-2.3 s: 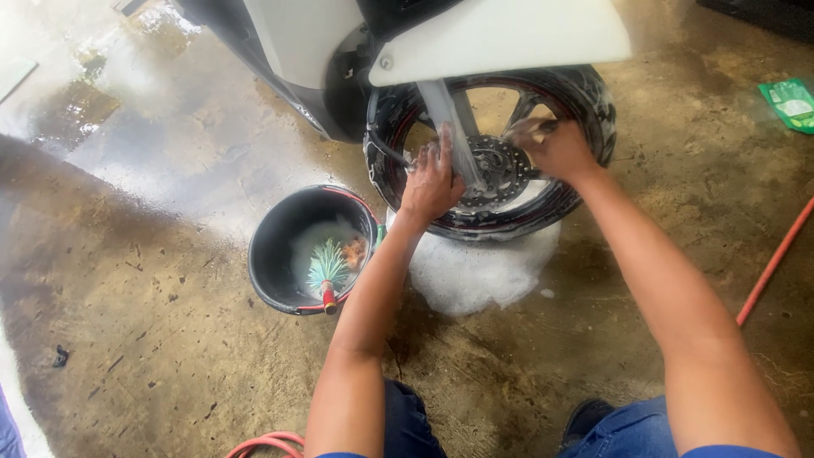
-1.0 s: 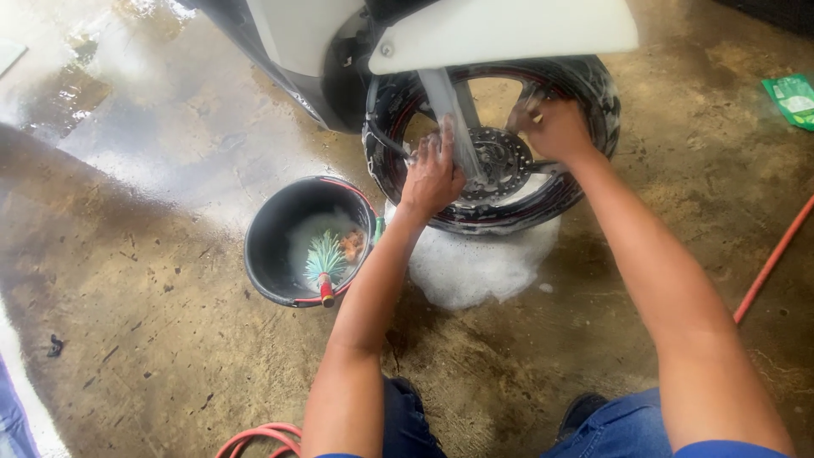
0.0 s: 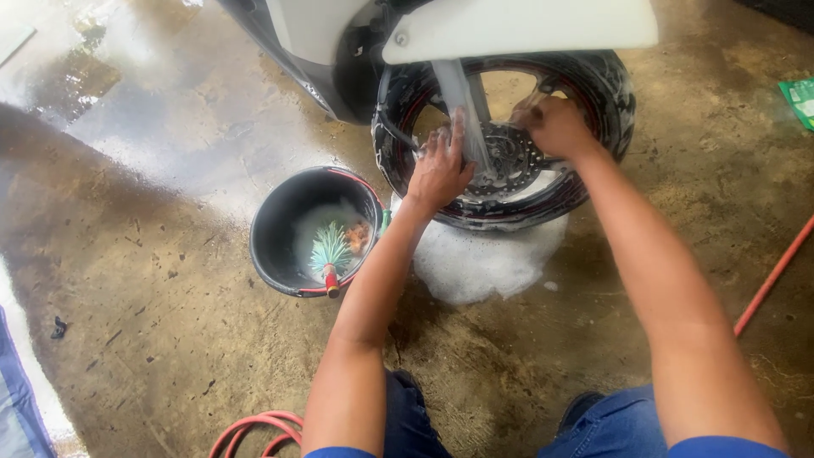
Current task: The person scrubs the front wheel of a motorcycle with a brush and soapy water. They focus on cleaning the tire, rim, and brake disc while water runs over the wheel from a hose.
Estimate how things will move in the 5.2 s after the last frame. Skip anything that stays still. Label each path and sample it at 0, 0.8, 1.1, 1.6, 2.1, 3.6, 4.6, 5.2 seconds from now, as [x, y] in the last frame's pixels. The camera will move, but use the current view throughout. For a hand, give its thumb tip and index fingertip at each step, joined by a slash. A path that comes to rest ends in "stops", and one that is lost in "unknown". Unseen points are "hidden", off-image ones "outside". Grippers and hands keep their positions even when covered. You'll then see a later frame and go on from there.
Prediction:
small wooden paintbrush with black tip: [534, 109] [518, 151] [521, 152] [533, 135] [517, 167] [531, 174] [514, 165] [521, 155]
right hand: [515, 116]/[515, 120] [505, 155]/[502, 144] [508, 148]/[506, 151] [524, 142]/[520, 135] [532, 180]/[508, 170] [526, 179]/[516, 171] [504, 163]/[498, 155] [506, 155]/[508, 164]

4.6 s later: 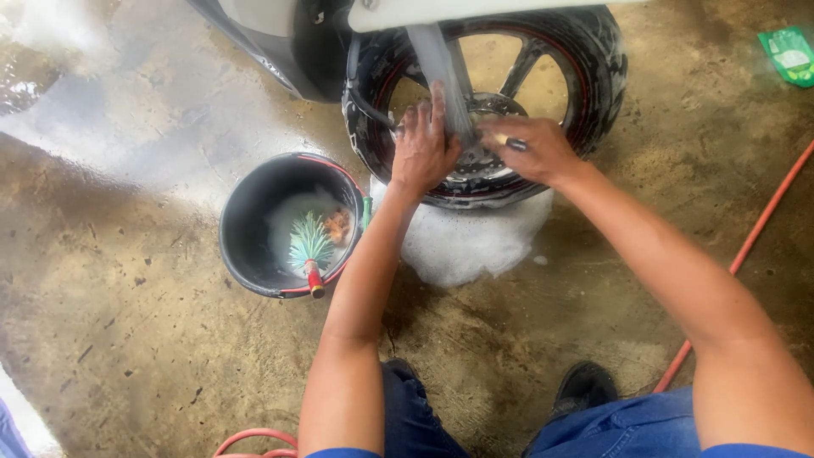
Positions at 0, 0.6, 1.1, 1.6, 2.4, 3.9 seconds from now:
small wooden paintbrush with black tip: [500, 139] [508, 127] [520, 99] [520, 111] [510, 118] [514, 112]
right hand: [489, 137]/[482, 129] [492, 128]/[494, 137] [495, 107]/[498, 123] [498, 127]/[498, 133] [491, 122]/[489, 121] [501, 111]/[501, 106]

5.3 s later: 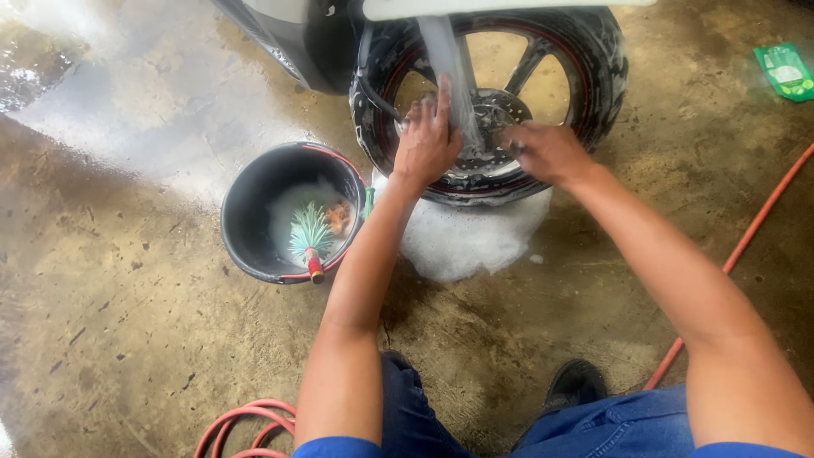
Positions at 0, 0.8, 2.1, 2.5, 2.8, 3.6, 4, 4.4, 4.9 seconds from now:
small wooden paintbrush with black tip: [511, 145] [530, 127] [511, 168] [514, 168] [507, 176] [511, 174] [525, 164] [536, 159] [534, 167]
left hand: [456, 130]/[442, 77] [457, 127]/[444, 74] [452, 156]/[446, 85] [443, 162]/[449, 86] [436, 155]/[448, 86] [441, 161]/[450, 87] [438, 159]/[448, 87] [444, 162]/[449, 87] [439, 157]/[450, 86]
right hand: [517, 140]/[504, 137] [514, 134]/[506, 131] [502, 161]/[504, 147] [502, 157]/[504, 147] [495, 168]/[497, 159] [504, 162]/[503, 152] [506, 157]/[506, 146] [522, 150]/[526, 140] [519, 157]/[523, 143]

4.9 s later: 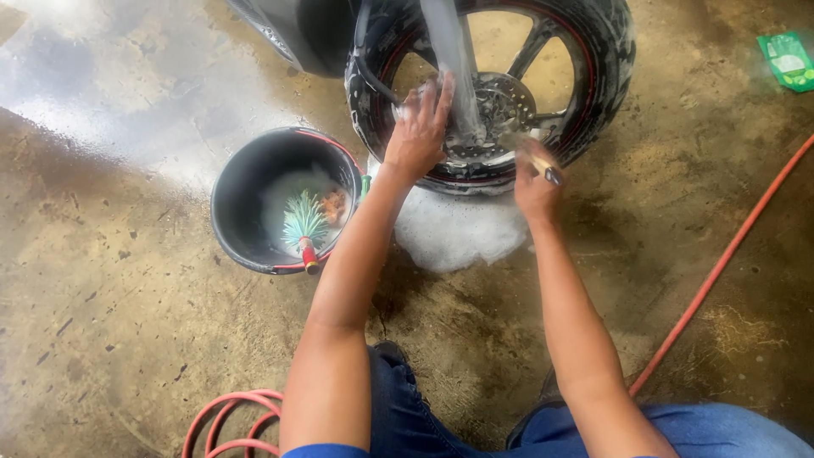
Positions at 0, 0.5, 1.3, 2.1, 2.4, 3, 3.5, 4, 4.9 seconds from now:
small wooden paintbrush with black tip: [534, 160] [538, 152] [489, 177] [503, 159] [491, 168] [476, 176] [478, 166] [475, 175] [487, 174]
left hand: [436, 150]/[449, 75] [431, 145]/[447, 76] [432, 139]/[449, 74] [426, 129]/[448, 75] [429, 123]/[448, 76] [428, 126]/[448, 76] [430, 123]/[448, 75] [427, 123]/[448, 76] [425, 135]/[450, 79]
right hand: [518, 150]/[523, 136] [513, 145]/[518, 134] [481, 163]/[479, 152] [492, 157]/[492, 146] [481, 159]/[482, 152] [467, 164]/[465, 158] [468, 161]/[464, 153] [465, 165]/[460, 158] [480, 161]/[482, 157]

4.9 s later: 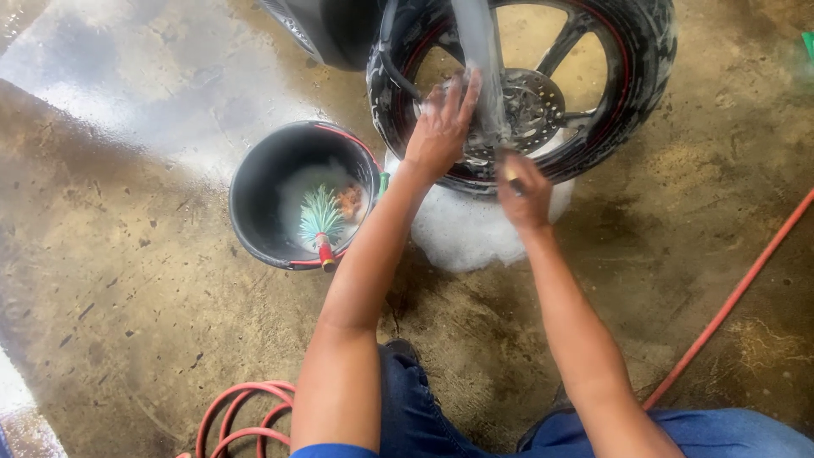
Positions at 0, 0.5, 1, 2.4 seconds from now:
small wooden paintbrush with black tip: [509, 172] [577, 134] [572, 136] [543, 120]
right hand: [502, 158]/[504, 155] [563, 115]/[566, 105] [553, 117]/[566, 103] [524, 124]/[518, 110]

